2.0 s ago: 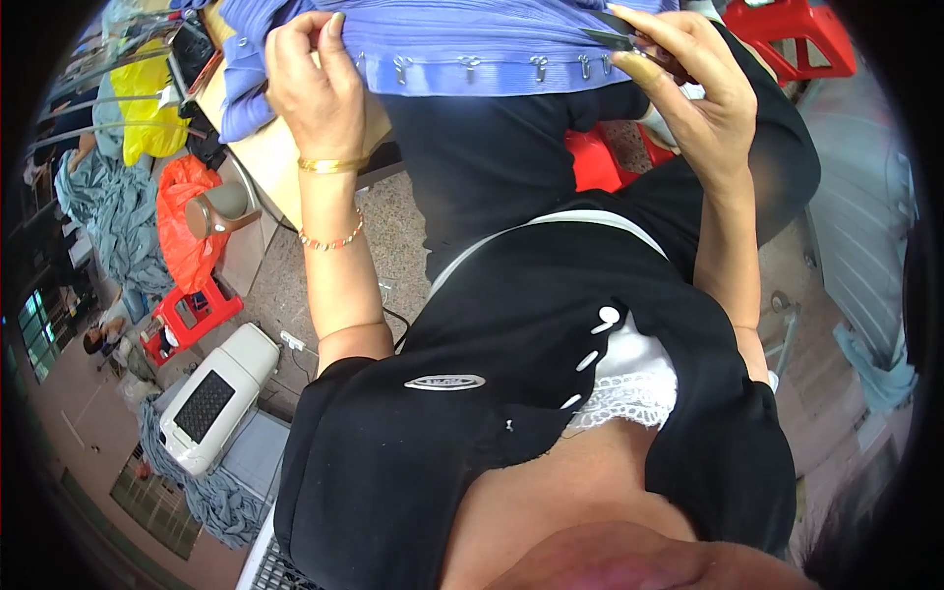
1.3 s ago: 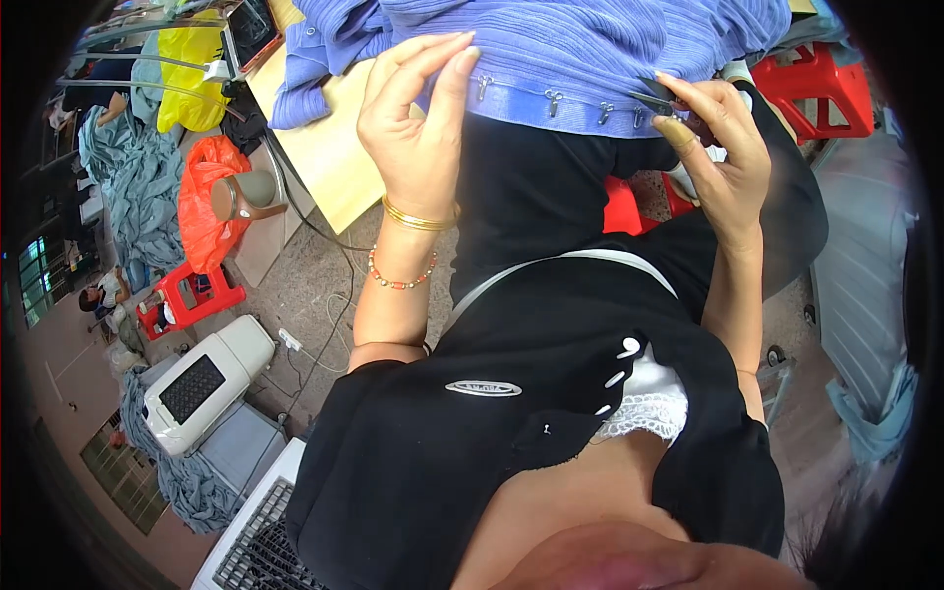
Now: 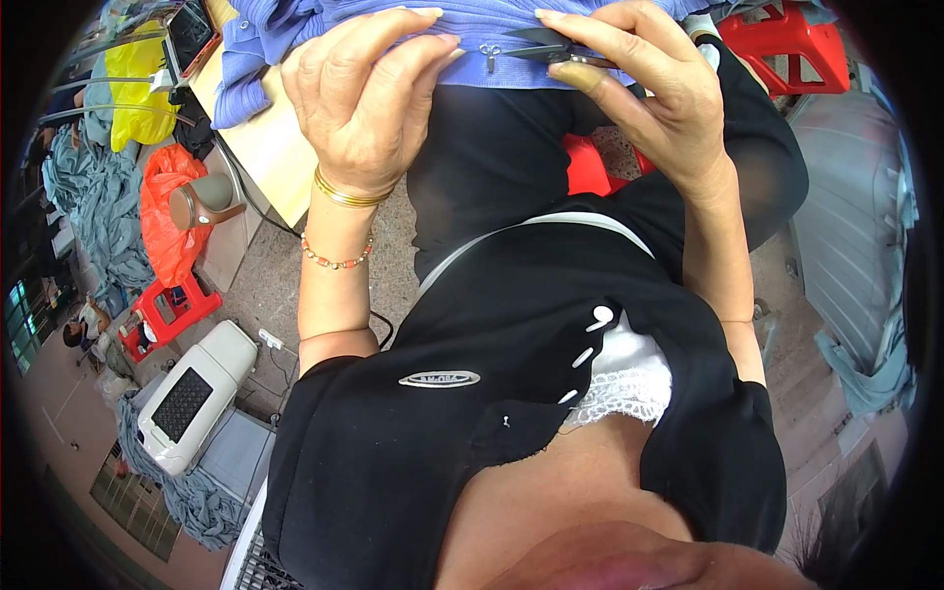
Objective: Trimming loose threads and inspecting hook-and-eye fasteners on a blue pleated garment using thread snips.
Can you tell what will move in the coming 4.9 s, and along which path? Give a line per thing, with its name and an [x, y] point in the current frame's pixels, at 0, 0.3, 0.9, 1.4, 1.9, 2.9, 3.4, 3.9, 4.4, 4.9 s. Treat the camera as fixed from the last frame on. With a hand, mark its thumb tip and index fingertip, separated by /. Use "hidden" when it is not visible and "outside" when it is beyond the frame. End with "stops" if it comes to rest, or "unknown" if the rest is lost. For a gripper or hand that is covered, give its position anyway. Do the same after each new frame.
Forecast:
blue pleated garment: [479, 29] [468, 27] [424, 31] [417, 29] [517, 23] [514, 20] [534, 23] [530, 23] [534, 30] [505, 29]
thread snips: [568, 52] [533, 49] [499, 48] [466, 41] [665, 61] [585, 69] [596, 72] [588, 68] [621, 72] [591, 69]
left hand: [443, 53]/[438, 39] [447, 54]/[442, 45] [385, 62]/[386, 50] [397, 55]/[387, 47] [503, 77]/[513, 42] [507, 64]/[517, 39] [513, 62]/[509, 52] [507, 67]/[516, 42] [501, 61]/[502, 52] [453, 41]/[446, 34]
right hand: [559, 78]/[550, 12] [549, 73]/[533, 11] [524, 76]/[503, 9] [500, 61]/[482, 15] [631, 77]/[636, 22] [595, 86]/[595, 38] [599, 94]/[598, 41] [588, 75]/[599, 40] [619, 92]/[621, 52] [585, 89]/[586, 36]

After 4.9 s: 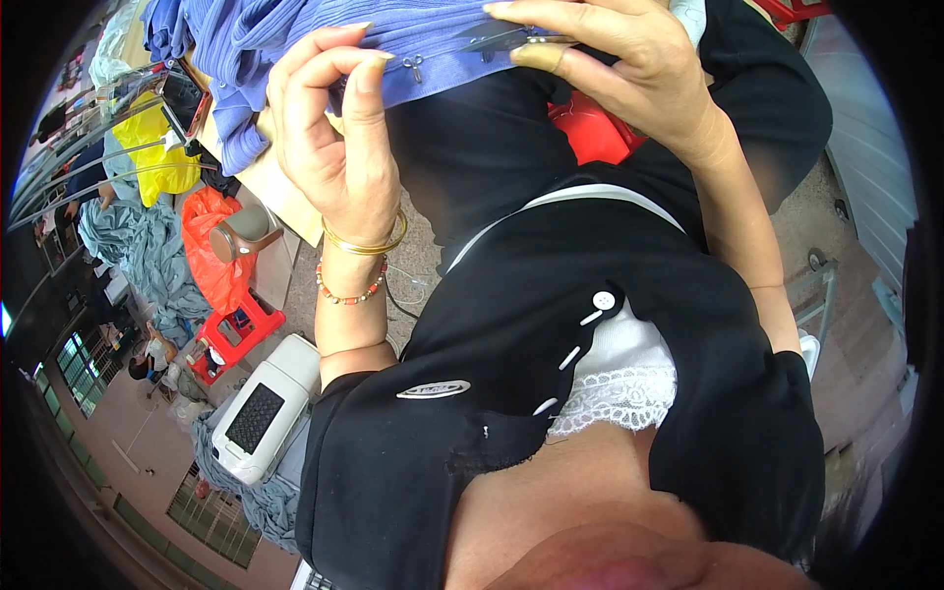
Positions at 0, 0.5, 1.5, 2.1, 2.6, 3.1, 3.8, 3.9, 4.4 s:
blue pleated garment: [420, 29] [390, 34] [411, 30] [413, 38] [441, 39] [450, 25] [422, 34] [407, 46] outside
thread snips: [524, 37] [456, 50] outside outside [577, 8] [550, 47] [526, 55] [534, 52] outside
left hand: [377, 58]/[369, 54] [373, 61]/[369, 56] [312, 46]/[306, 51] [378, 84]/[346, 56] [447, 84]/[420, 62] [455, 70]/[451, 57] [457, 93]/[438, 85] [447, 117]/[428, 108] [455, 80]/[407, 23]
right hand: [527, 59]/[504, 5] [481, 68]/[459, 20] [585, 22]/outside [561, 22]/outside [561, 34]/outside [556, 69]/[537, 12] [543, 74]/[526, 24] [550, 75]/[529, 18] [549, 5]/outside

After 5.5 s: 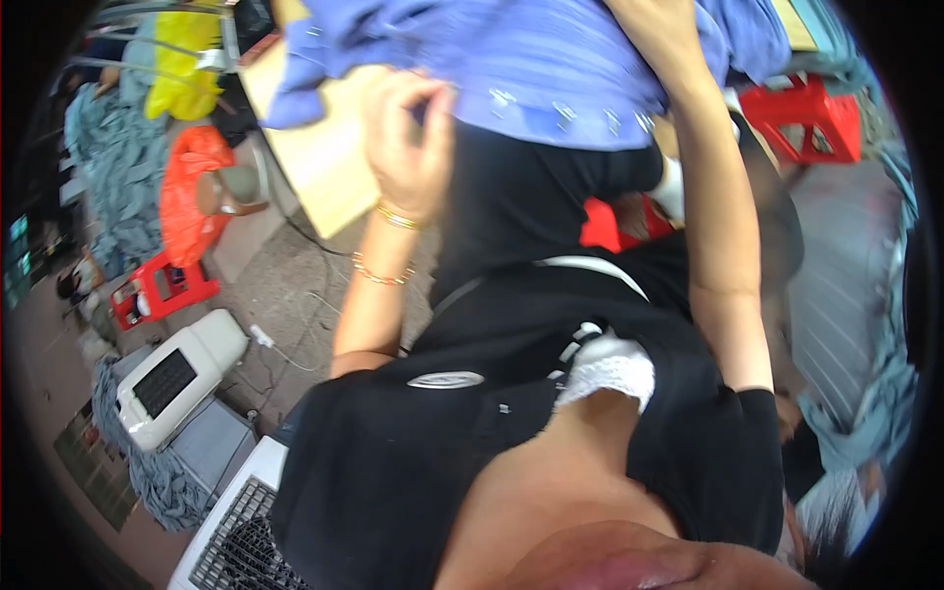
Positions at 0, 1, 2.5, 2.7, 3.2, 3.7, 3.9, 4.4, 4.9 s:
blue pleated garment: [538, 62] [536, 28] [546, 73] [551, 73] [553, 69] [593, 86] [598, 74] [595, 74] [591, 72]
thread snips: hidden outside [630, 128] [617, 127] [617, 122] [690, 132] [684, 137] [653, 145] [640, 145]
left hand: [451, 95]/[439, 88] [514, 127]/[523, 108] [523, 111]/[534, 96] [532, 106]/[535, 93] [549, 136]/[551, 123] [565, 127]/[583, 95] [574, 127]/[592, 93] [575, 122]/[592, 114] [588, 134]/[600, 126]
right hand: outside [559, 4]/outside [623, 153]/[628, 89] [620, 155]/[621, 90] [625, 149]/[624, 96] [671, 144]/[683, 94] [667, 153]/[676, 103] [646, 167]/[653, 114] [641, 166]/[646, 121]

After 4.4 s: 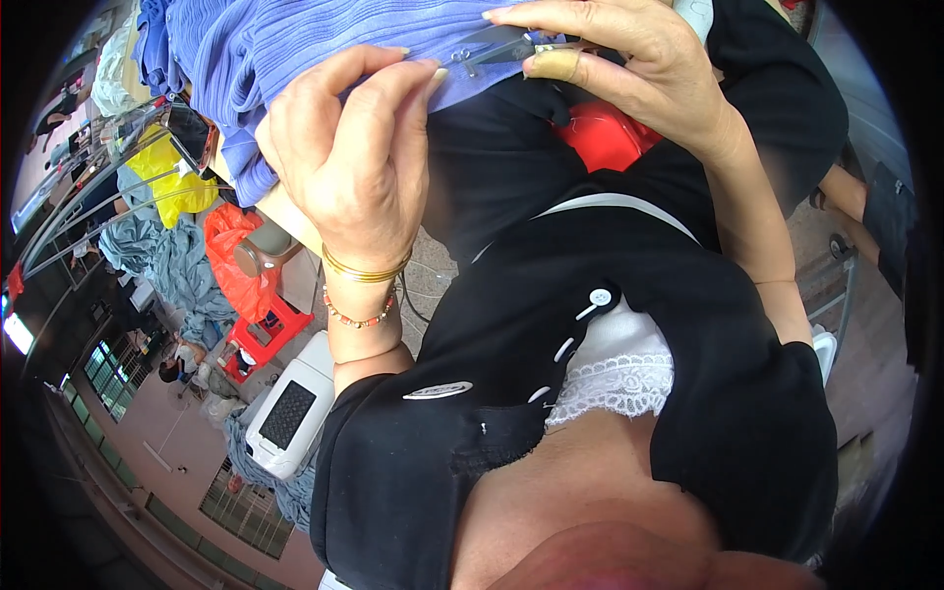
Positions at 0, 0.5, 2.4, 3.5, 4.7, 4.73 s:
blue pleated garment: [391, 27] [378, 33] [385, 83] [362, 97] [405, 79] [407, 77]
thread snips: [524, 46] [502, 58] hidden [444, 98] [532, 84] [528, 88]
left hand: [421, 81]/[421, 67] [440, 85]/[432, 75] [400, 127]/[368, 100] [388, 126]/[365, 119] [427, 117]/[420, 98] [424, 117]/[420, 99]
right hand: [536, 75]/[495, 11] [524, 79]/[486, 26] outside [489, 115]/[419, 69] [547, 104]/[502, 40] [546, 116]/[502, 54]

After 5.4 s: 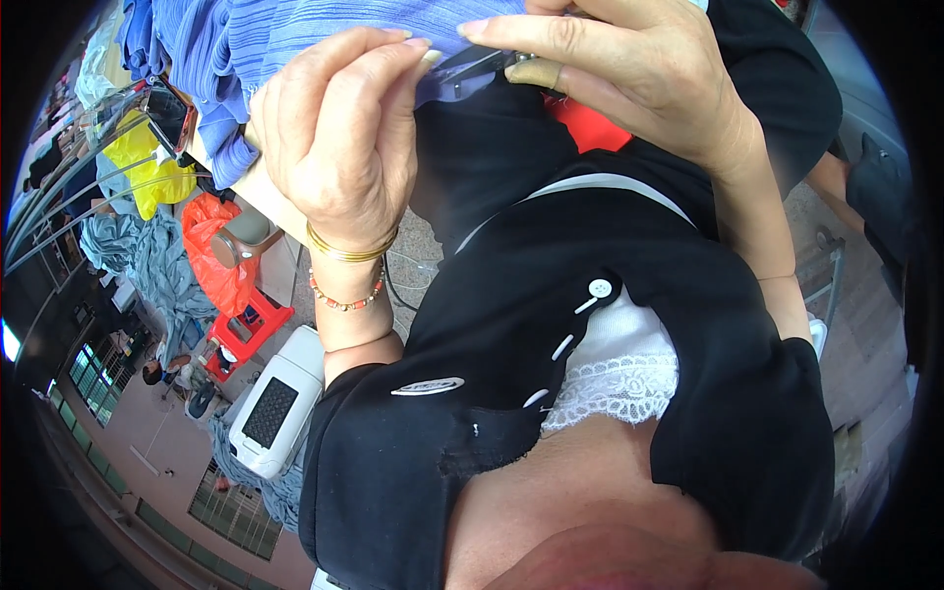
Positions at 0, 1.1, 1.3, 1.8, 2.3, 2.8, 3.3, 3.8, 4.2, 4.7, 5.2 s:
blue pleated garment: [383, 18] [405, 36] outside outside outside outside outside outside [440, 4] stops
thread snips: [494, 62] [586, 2] outside outside outside outside outside hidden outside outside outside
left hand: [421, 60]/[417, 49] [410, 117]/[406, 81] [410, 41]/[389, 26] outside outside unknown
right hand: [497, 51]/[475, 25] [582, 32]/outside [597, 24]/outside outside [612, 10]/outside [614, 18]/outside outside unknown

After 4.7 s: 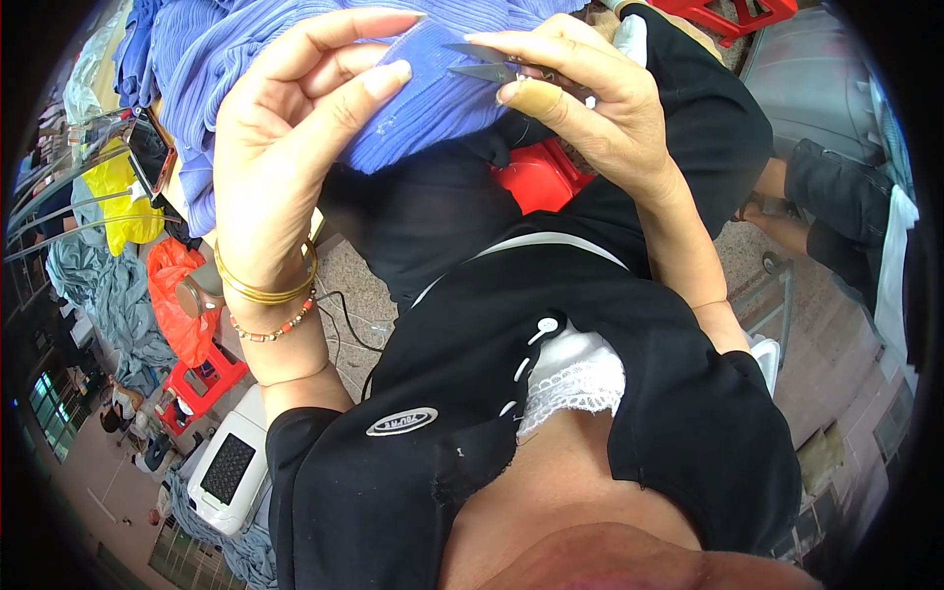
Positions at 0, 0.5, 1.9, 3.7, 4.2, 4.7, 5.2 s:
blue pleated garment: [406, 96] [409, 92] [383, 98] [380, 98] [359, 91] [354, 82] [353, 84]
thread snips: [509, 68] [511, 69] [514, 57] [604, 15] [557, 58] [485, 95] [456, 107]
left hand: [374, 79]/[381, 19] [377, 74]/[386, 18] [358, 65]/[368, 10] [285, 137]/[291, 109] [367, 138]/[359, 114] [361, 125]/[367, 106] [366, 121]/[359, 114]
right hand: [504, 100]/[478, 50] [495, 95]/[481, 50] [468, 100]/[451, 16] [551, 18]/[556, 21] [507, 68]/[511, 10] [466, 140]/[454, 60] [467, 139]/[445, 72]

